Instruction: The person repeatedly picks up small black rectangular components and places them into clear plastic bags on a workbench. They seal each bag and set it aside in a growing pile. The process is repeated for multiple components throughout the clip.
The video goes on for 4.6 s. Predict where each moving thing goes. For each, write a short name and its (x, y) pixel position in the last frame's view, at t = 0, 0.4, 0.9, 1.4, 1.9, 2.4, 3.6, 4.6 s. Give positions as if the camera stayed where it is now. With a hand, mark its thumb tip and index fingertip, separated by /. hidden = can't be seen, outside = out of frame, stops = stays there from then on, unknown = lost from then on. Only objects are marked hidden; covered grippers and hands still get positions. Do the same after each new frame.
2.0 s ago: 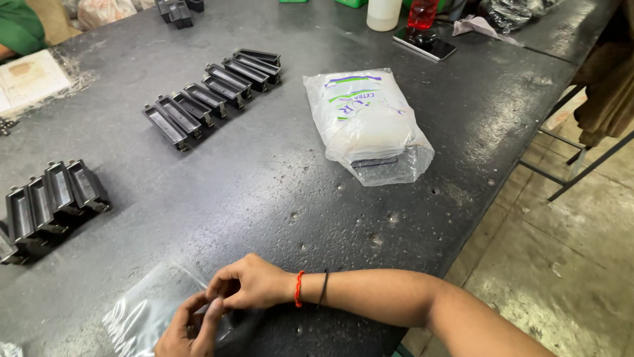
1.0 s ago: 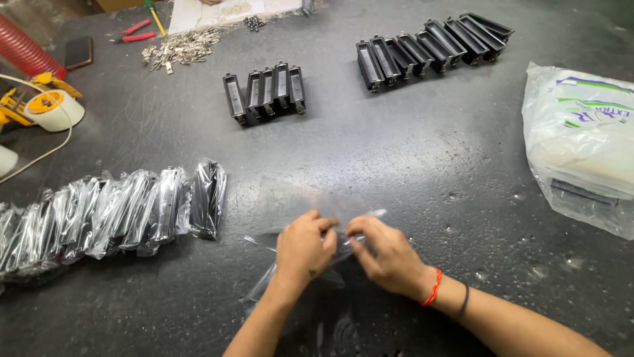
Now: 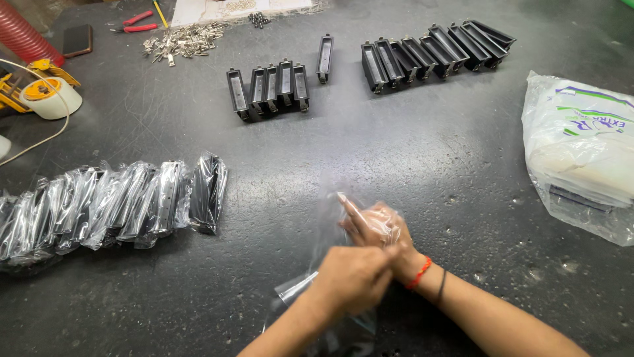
clear plastic bag: (357, 224) (335, 221) (319, 205) (307, 190) (316, 196) (333, 212) (363, 200) (346, 185)
black rectangular component: (325, 58) (325, 58) (325, 58) (325, 58) (327, 60) (428, 285) (373, 202) (343, 186)
left hand: (390, 265)/(402, 242) (385, 255)/(394, 245) (331, 223)/(334, 201) (326, 211)/(329, 200) (332, 212)/(334, 202) (352, 218)/(357, 208) (379, 246)/(380, 234) (382, 218)/(382, 216)
right hand: (342, 229)/(339, 201) (313, 241)/(310, 200) (333, 248)/(321, 223) (353, 212)/(342, 211) (322, 76)/(330, 72) (485, 319)/(477, 301) (386, 243)/(388, 225) (338, 222)/(339, 212)

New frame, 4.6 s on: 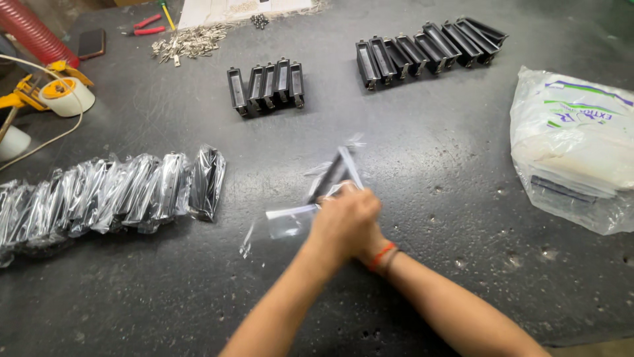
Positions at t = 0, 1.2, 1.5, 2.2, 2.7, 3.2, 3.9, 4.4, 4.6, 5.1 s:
clear plastic bag: (335, 177) (470, 138) stops
clear plastic bag: (285, 243) (285, 243) (275, 254) (281, 189) (287, 183) (278, 180) (281, 185) (286, 190) (284, 190) (271, 182)
black rectangular component: (332, 177) (470, 126) stops
left hand: (367, 206)/(367, 205) (320, 179)/(323, 178) (328, 175)/(339, 171) (316, 194)/(304, 174) (348, 218)/(333, 183) (332, 204)/(327, 178) (329, 194)/(329, 201) (327, 193)/(331, 197) (331, 195)/(332, 200) (306, 194)/(301, 187)
right hand: (328, 211)/(329, 201) (426, 175)/(434, 174) (328, 240)/(324, 225) (331, 222)/(324, 208) (344, 179)/(349, 166) (346, 200)/(340, 196) (338, 197)/(333, 192) (336, 198)/(340, 205) (337, 207)/(338, 208) (338, 198)/(343, 194)

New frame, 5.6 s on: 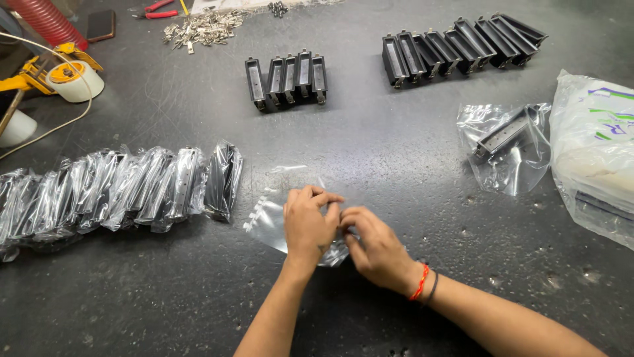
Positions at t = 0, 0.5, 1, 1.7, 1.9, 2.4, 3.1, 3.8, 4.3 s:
clear plastic bag: (295, 218) (376, 208) (358, 202) (313, 183) (310, 176) (322, 196) (394, 236) (452, 241) (450, 243)
black rectangular component: (319, 78) (319, 78) (319, 78) (319, 78) (319, 76) (421, 245) (387, 237) (430, 259) (430, 261)
left hand: (336, 204)/(341, 199) (424, 253)/(421, 243) (399, 237)/(401, 223) (350, 203)/(355, 190) (347, 197)/(353, 188) (363, 205)/(371, 194) (440, 295)/(457, 295) (407, 288)/(417, 246) (414, 262)/(407, 252)
right hand: (348, 239)/(341, 225) (344, 217)/(348, 181) (341, 235)/(337, 197) (327, 106)/(318, 81) (314, 95)/(317, 85) (465, 281)/(454, 263) (402, 315)/(399, 289) (424, 299)/(430, 285) (424, 299)/(429, 286)

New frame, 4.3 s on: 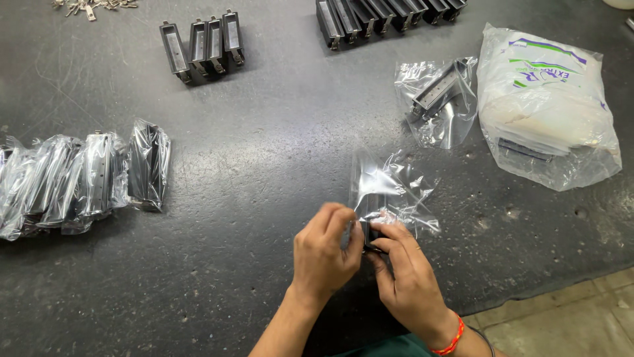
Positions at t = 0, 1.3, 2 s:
clear plastic bag: (390, 198) (376, 197) (366, 213)
black rectangular component: (373, 218) (378, 193) (369, 188)
left hand: (359, 222)/(351, 212) (364, 248)/(360, 247) (317, 251)/(313, 239)
right hand: (371, 255)/(374, 242) (368, 233)/(370, 221) (368, 283)/(368, 266)

